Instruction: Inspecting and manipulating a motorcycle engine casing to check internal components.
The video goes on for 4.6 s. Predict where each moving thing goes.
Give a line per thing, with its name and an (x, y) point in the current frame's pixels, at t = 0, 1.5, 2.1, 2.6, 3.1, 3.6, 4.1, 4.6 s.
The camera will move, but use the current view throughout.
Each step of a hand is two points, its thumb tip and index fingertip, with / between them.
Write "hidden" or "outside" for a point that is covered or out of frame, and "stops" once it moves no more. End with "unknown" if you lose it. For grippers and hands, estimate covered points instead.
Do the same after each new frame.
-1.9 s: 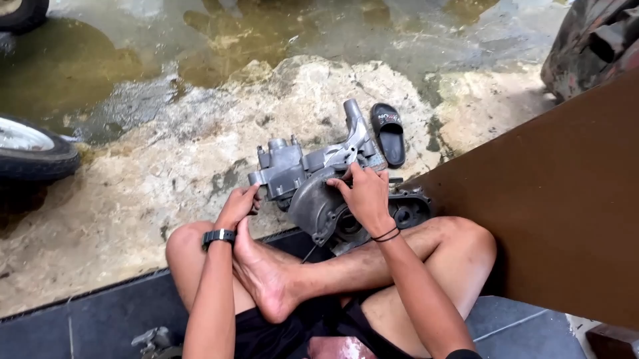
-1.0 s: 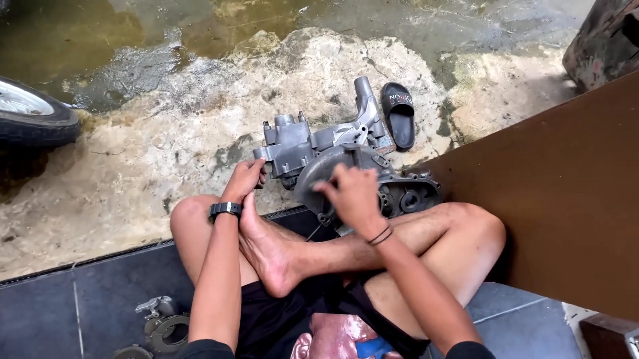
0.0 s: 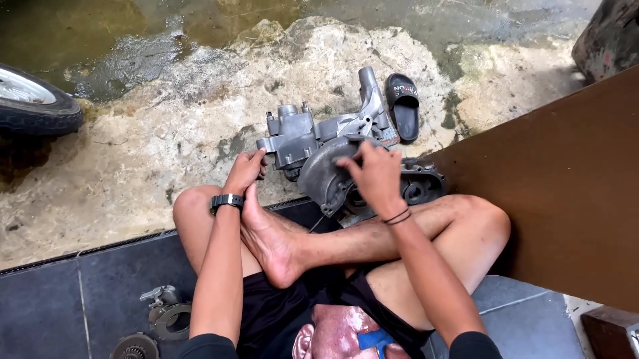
small black wire brush: (361, 150) (362, 150) (357, 150) (361, 150) (343, 168) (362, 158) (362, 150) (349, 147)
right hand: (333, 164)/(356, 160) (340, 168)/(361, 161) (327, 173)/(351, 166) (337, 163)/(361, 156) (319, 181)/(339, 175) (364, 164)/(360, 153) (358, 151)/(367, 155) (351, 153)/(360, 151)

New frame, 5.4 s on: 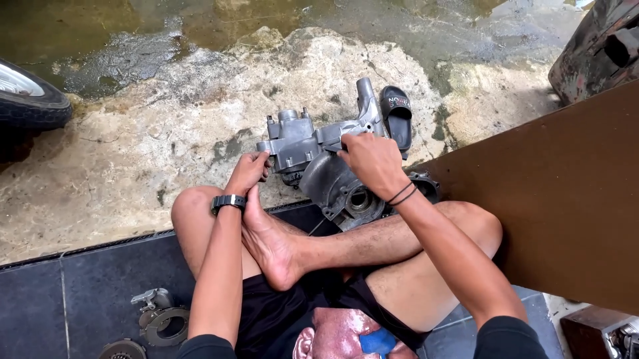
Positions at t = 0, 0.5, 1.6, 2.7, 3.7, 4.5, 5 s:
small black wire brush: (341, 148) (345, 143) hidden hidden (332, 176) (350, 169) (331, 196)
right hand: (345, 151)/(350, 151) (348, 142)/(356, 144) (328, 153)/(335, 156) (324, 150)/(327, 157) (326, 180)/(335, 178) (346, 169)/(353, 169) (324, 196)/(333, 196)

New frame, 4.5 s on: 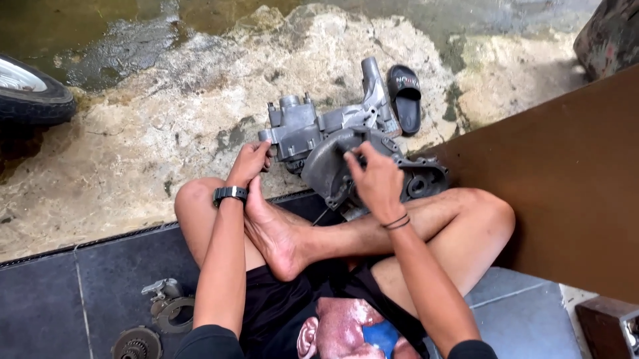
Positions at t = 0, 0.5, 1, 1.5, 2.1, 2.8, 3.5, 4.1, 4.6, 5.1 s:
small black wire brush: (351, 157) (332, 185) (349, 165) (349, 186) (337, 189) (340, 186) (329, 189) (329, 157) (334, 181) (334, 195)
left hand: (269, 142)/(272, 156) (267, 142)/(269, 156) (268, 139)/(270, 154) (268, 140)/(270, 155) (275, 142)/(277, 156) (273, 142)/(274, 152) (308, 176)/(304, 178) (297, 167)/(313, 182) stops
right hand: (348, 157)/(356, 156) (325, 185)/(334, 185) (338, 162)/(346, 164) (352, 205)/(360, 184) (343, 214)/(338, 186) (342, 197)/(341, 189) (330, 198)/(326, 185) (327, 162)/(329, 159) (329, 180)/(331, 183) (327, 193)/(332, 199)

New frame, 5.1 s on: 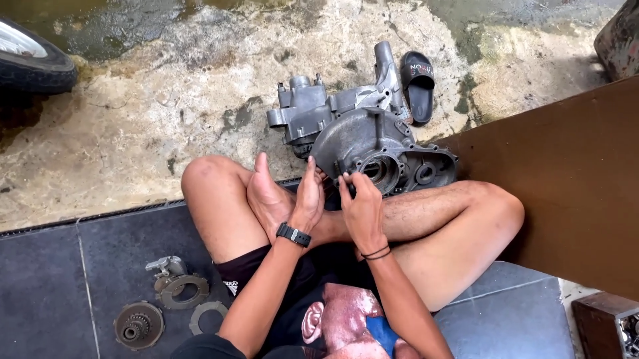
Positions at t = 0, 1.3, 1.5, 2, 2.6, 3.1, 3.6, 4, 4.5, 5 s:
small black wire brush: (346, 179) (339, 163) (338, 162) (336, 144) (335, 182) (346, 174) (351, 151) (356, 148) (351, 134) (351, 165)
left hand: (310, 149)/(323, 165) (308, 146)/(323, 161) (311, 148)/(325, 163) (317, 153)/(337, 154) (315, 149)/(328, 165) (314, 152)/(327, 166) (314, 153)/(334, 161) (317, 149)/(333, 154) (317, 152)/(334, 159) (315, 152)/(331, 162)
right hand: (339, 178)/(343, 184) (333, 166)/(334, 164) (333, 166)/(334, 163) (332, 145)/(333, 143) (331, 184)/(332, 181) (342, 177)/(343, 173) (346, 151)/(347, 150) (352, 149)/(352, 148) (348, 136)/(348, 134) (344, 166)/(346, 163)

